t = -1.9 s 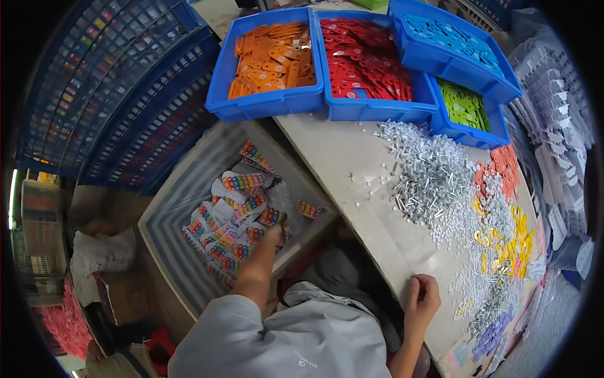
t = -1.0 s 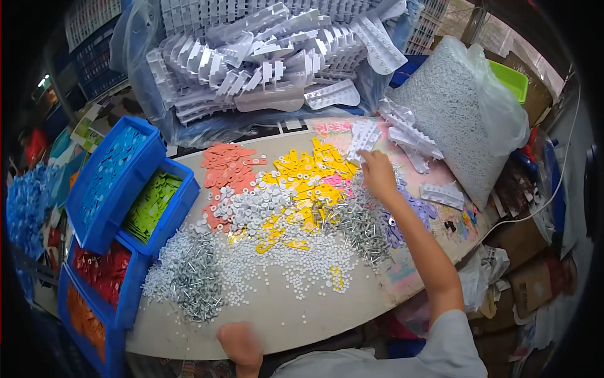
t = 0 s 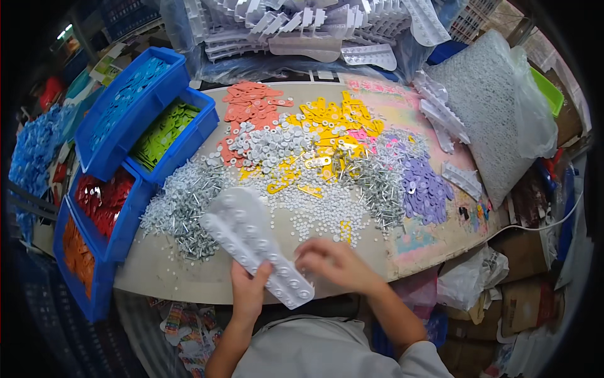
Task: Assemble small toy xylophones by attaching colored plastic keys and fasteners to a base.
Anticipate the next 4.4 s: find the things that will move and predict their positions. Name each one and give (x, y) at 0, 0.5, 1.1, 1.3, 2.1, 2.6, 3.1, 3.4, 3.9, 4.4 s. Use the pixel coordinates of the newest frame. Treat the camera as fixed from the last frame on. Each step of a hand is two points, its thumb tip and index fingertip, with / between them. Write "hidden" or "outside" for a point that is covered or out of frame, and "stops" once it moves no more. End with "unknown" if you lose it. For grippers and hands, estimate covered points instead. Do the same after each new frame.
white plastic xylophone base: (257, 248) (288, 242) stops
left hand: (262, 260)/(254, 241) (288, 244)/(265, 220) (222, 244)/(219, 239) (220, 242)/(217, 237) (262, 229)/(257, 228) (278, 208)/(274, 204) (279, 210)/(275, 207) (279, 208)/(274, 205) (232, 225)/(229, 223) (228, 248)/(231, 241)
right hand: (311, 250)/(304, 246) (355, 177)/(360, 177) (357, 193)/(360, 193) (324, 199)/(326, 194) (297, 210)/(292, 197) (304, 224)/(301, 206) (355, 178)/(361, 176) (350, 178)/(356, 177) (357, 182)/(359, 179) (292, 223)/(294, 219)

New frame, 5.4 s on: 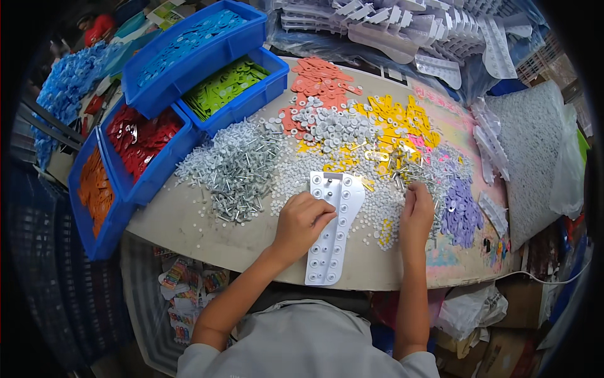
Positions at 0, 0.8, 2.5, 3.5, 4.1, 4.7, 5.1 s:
left hand: (332, 216)/(329, 212) (257, 215)/(264, 207) (321, 248)/(319, 244) (332, 246)/(327, 243) (293, 234)/(290, 226) (297, 238)/(297, 230) (320, 275)/(324, 268)
right hand: (406, 195)/(408, 190) (338, 235)/(343, 226) (417, 210)/(421, 206) (337, 258)/(341, 255) (328, 265)/(329, 260) (343, 271)/(335, 258) (341, 271)/(335, 256)

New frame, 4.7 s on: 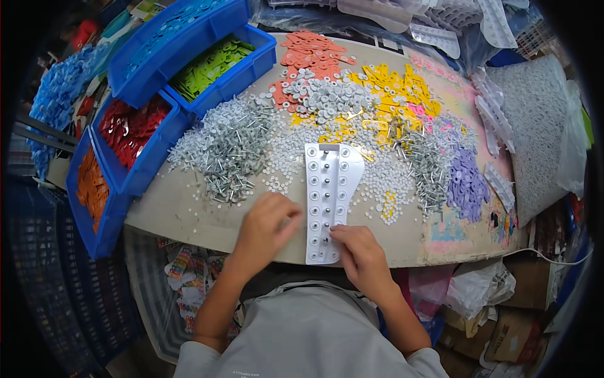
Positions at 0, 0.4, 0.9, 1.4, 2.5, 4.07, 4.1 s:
left hand: (295, 216)/(294, 207) (321, 254)/(324, 246) (321, 256)/(323, 250) (307, 238)/(292, 203) (329, 112)/(328, 108) (316, 121)/(312, 121) (315, 119)/(311, 118)
right hand: (345, 249)/(335, 235) (343, 249)/(335, 232) (341, 247)/(335, 232) (337, 250)/(333, 239) (360, 115)/(362, 110) (357, 151)/(360, 148) (358, 151)/(360, 148)

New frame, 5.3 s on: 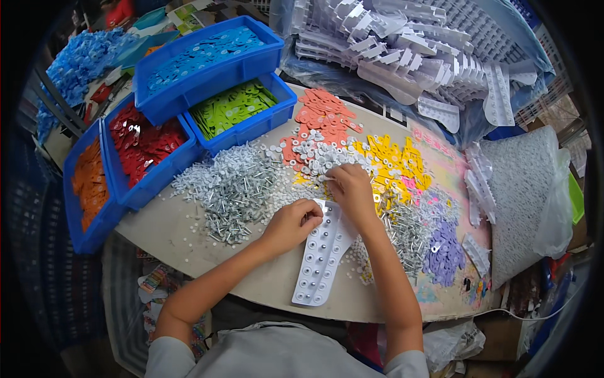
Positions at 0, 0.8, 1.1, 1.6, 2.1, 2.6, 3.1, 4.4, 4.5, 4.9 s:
left hand: (319, 222)/(318, 218) (320, 221)/(318, 216) (319, 224)/(315, 218) (322, 180)/(321, 176) (315, 198)/(316, 188) (315, 234)/(315, 229) (316, 235)/(315, 229) (315, 230)/(317, 225) (313, 243)/(315, 239) (312, 244)/(313, 241)
right hand: (332, 183)/(332, 178) (372, 210)/(373, 208) (348, 227)/(349, 223) (346, 228)/(347, 225) (368, 192)/(369, 189) (362, 214)/(366, 210) (343, 239)/(346, 234) (372, 186)/(375, 185) (365, 203)/(369, 200) (339, 253)/(342, 247)

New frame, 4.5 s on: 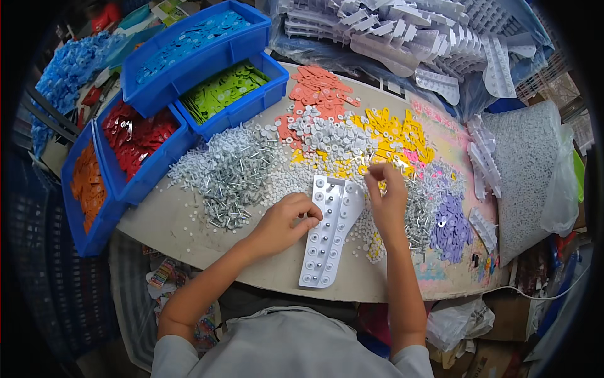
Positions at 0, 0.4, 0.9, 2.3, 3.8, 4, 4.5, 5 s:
left hand: (315, 223)/(317, 219) (315, 224)/(315, 221) (304, 151)/(300, 148) (313, 239)/(312, 235) (310, 252)/(313, 247) (313, 255)/(315, 251) (314, 254)/(311, 249) (317, 148)/(313, 143)
right hand: (368, 179)/(372, 176) (343, 232)/(346, 226) (344, 229)/(348, 226) (337, 244)/(340, 240) (353, 209)/(358, 203) (340, 255)/(342, 249) (333, 257)/(338, 255) (337, 257)/(341, 254)

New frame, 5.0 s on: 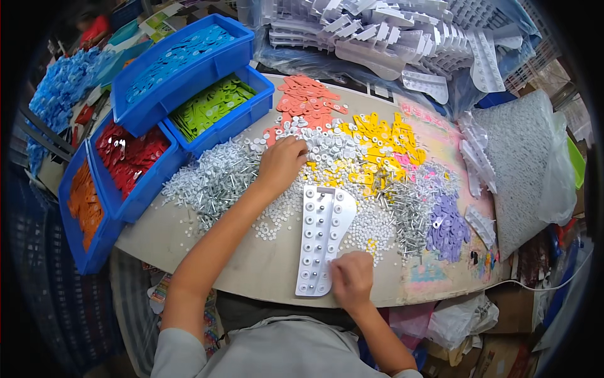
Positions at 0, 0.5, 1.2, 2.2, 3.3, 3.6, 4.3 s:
left hand: (306, 158)/(302, 154) (292, 191)/(292, 183) (306, 276)/(304, 273) (304, 273)/(301, 268) (302, 259)/(304, 252) (302, 290)/(305, 286) (306, 288)/(307, 283)
right hand: (331, 265)/(335, 262) (361, 155)/(363, 154) (363, 227)/(365, 226) (351, 250)/(354, 248) (337, 282)/(339, 279) (324, 290)/(327, 286) (322, 290)/(327, 287)

